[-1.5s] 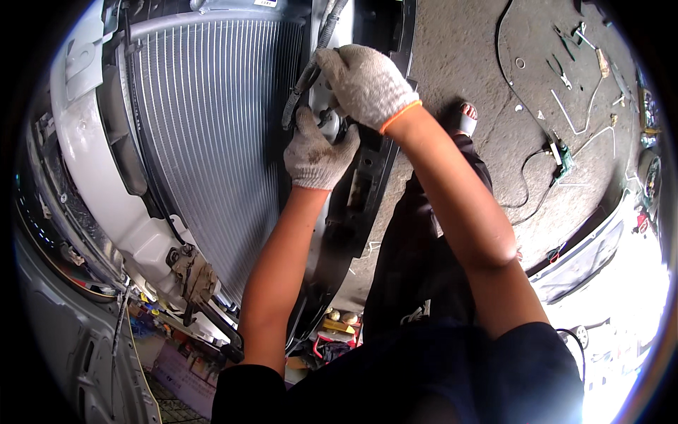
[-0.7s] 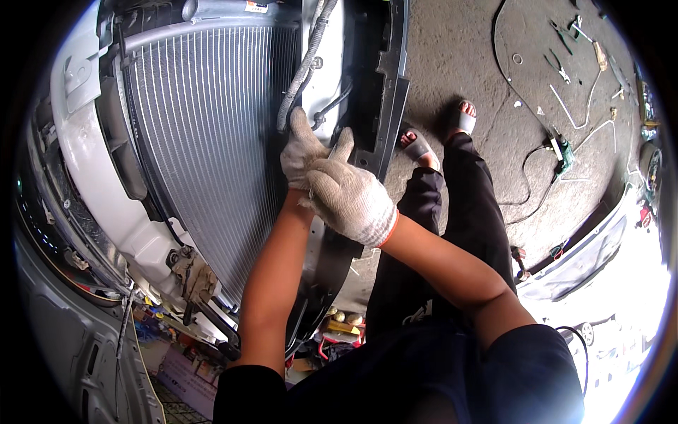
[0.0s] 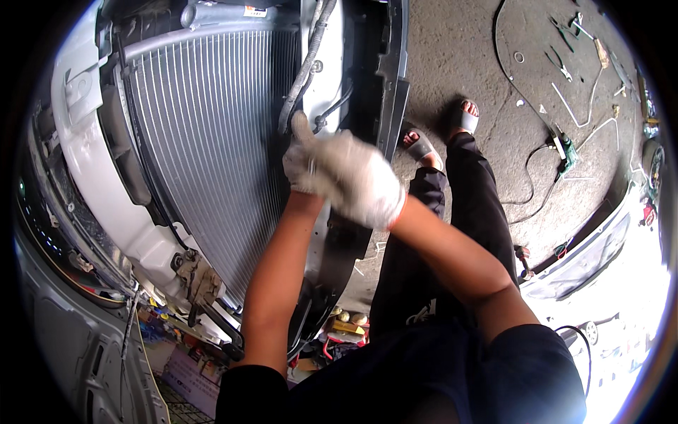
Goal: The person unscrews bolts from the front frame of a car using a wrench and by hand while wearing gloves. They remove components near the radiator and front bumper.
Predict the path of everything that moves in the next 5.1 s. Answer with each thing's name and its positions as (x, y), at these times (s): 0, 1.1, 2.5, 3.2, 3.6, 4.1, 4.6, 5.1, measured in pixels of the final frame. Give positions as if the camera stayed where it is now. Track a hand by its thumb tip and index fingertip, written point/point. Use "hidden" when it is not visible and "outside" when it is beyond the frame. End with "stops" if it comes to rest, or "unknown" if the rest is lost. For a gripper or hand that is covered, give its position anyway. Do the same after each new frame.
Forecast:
metal socket wrench: hidden (334, 165) (341, 121) (333, 155) (332, 157) (338, 156) (344, 117) (324, 172)
left hand: (351, 136)/(308, 114) (350, 131)/(304, 110) (360, 129)/(314, 111) (359, 133)/(318, 119) (357, 131)/(318, 115) (356, 132)/(309, 110) (359, 122)/(320, 111) (364, 128)/(322, 110)
right hand: (307, 173)/(316, 145) (320, 221)/(317, 202) (342, 61)/(343, 80) (312, 205)/(309, 184) (314, 211)/(311, 185) (327, 219)/(323, 199) (335, 58)/(339, 71) (315, 183)/(315, 160)

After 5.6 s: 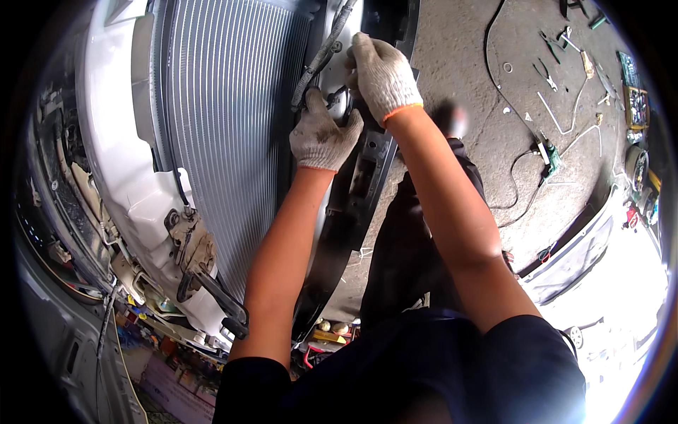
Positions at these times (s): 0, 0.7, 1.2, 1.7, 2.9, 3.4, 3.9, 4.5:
metal socket wrench: (349, 103) (339, 103) (347, 90) (351, 99) (356, 110) (349, 154) (346, 99) hidden
left hand: (357, 115)/(318, 97) (334, 110)/(322, 101) (344, 107)/(326, 99) (360, 113)/(320, 96) (364, 114)/(320, 93) (356, 118)/(316, 98) (354, 119)/(318, 102) (360, 118)/(314, 100)
right hand: (358, 38)/(349, 61) (329, 108)/(335, 100) (338, 94)/(343, 94) (353, 46)/(355, 62) (368, 86)/(371, 85) (330, 160)/(336, 133) (350, 51)/(349, 69) (345, 109)/(348, 100)

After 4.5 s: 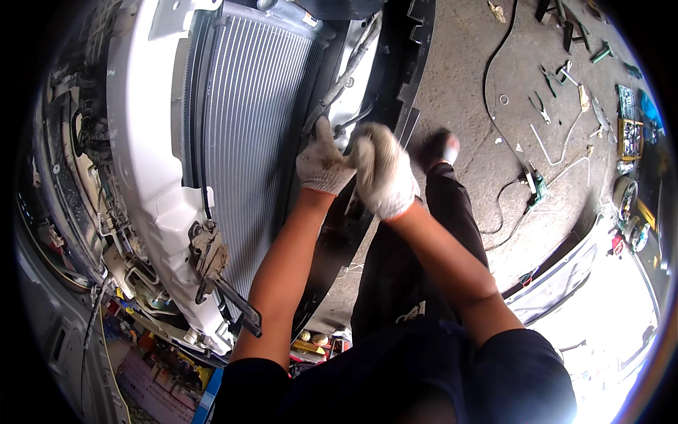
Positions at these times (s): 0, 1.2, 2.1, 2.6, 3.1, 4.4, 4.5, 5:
metal socket wrench: hidden hidden (355, 130) (358, 126) (364, 119) (351, 153) (352, 152) (365, 122)
left hand: (363, 146)/(323, 124) (358, 143)/(321, 120) (360, 143)/(329, 123) (363, 143)/(331, 123) (362, 142)/(334, 121) (362, 142)/(329, 112) (362, 143)/(330, 113) (362, 141)/(337, 122)
right hand: (354, 142)/(357, 133) (351, 131)/(354, 125) (373, 71)/(365, 89) (367, 69)/(369, 87) (380, 71)/(380, 91) (357, 172)/(353, 163) (346, 184)/(344, 172) (381, 62)/(382, 77)

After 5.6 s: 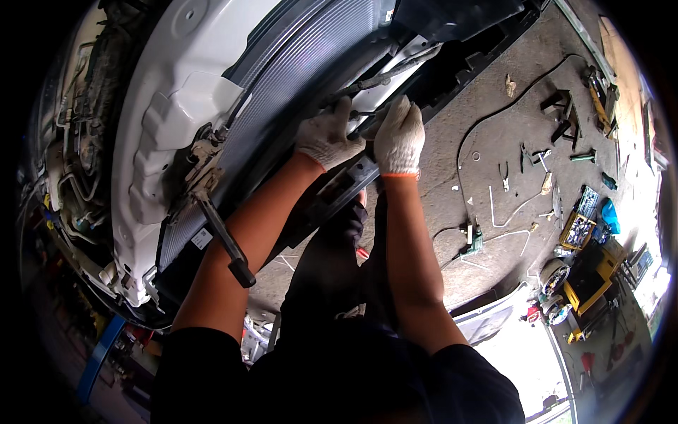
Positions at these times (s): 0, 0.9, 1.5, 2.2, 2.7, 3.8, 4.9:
metal socket wrench: (367, 123) (370, 119) (368, 122) (345, 139) (363, 121) (347, 139) (362, 121)
right hand: (398, 97)/(391, 111) (410, 83)/(380, 106) (418, 80)/(395, 97) (299, 172)/(313, 156) (416, 75)/(388, 90) (309, 168)/(320, 161) (407, 79)/(383, 89)

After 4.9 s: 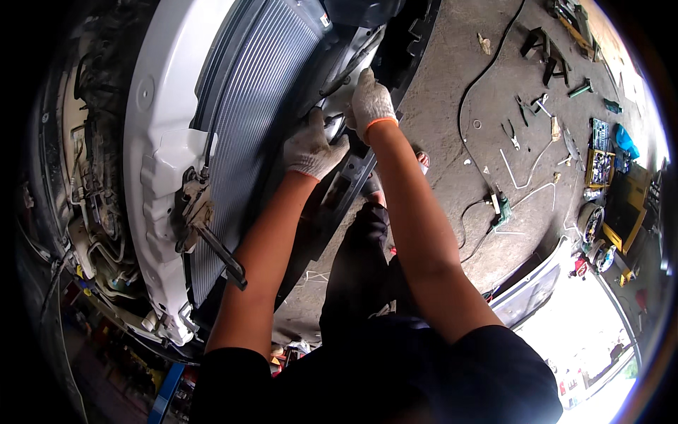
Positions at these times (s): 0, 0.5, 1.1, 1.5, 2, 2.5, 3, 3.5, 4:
metal socket wrench: (342, 125) (337, 135) (330, 149) (334, 138) (340, 125) (340, 134) (329, 148) (342, 126) (342, 126)
left hand: (344, 139)/(318, 118) (338, 144)/(312, 115) (346, 139)/(317, 109) (340, 138)/(316, 119) (341, 136)/(317, 119) (346, 137)/(318, 118) (324, 125)/(316, 109) (346, 135)/(322, 117) (347, 137)/(319, 116)
right hand: (367, 71)/(350, 89) (319, 148)/(324, 150) (294, 194)/(307, 181) (329, 110)/(337, 124) (350, 69)/(358, 89) (349, 106)/(358, 120) (316, 126)/(331, 136) (357, 81)/(364, 87) (359, 79)/(361, 91)

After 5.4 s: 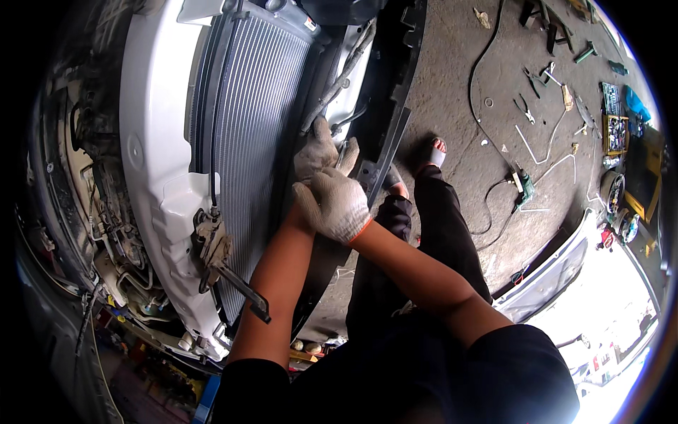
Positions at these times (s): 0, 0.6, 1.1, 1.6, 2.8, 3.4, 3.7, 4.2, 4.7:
metal socket wrench: (340, 156) (336, 157) (339, 154) (339, 161) (338, 165) (335, 176) (333, 182) (328, 194) (337, 140)
left hand: (351, 144)/(322, 124) (354, 146)/(319, 133) (350, 148)/(317, 132) (352, 145)/(315, 128) (334, 156)/(314, 145) (311, 198)/(313, 191) (294, 202)/(302, 199) (305, 186)/(308, 198) (310, 178)/(312, 186)
right hand: (298, 189)/(314, 188) (299, 191)/(308, 190) (306, 217)/(309, 203) (304, 220)/(320, 217) (313, 234)/(311, 222) (310, 215)/(303, 210) (310, 208)/(324, 206) (338, 182)/(358, 174) (344, 117)/(375, 117)

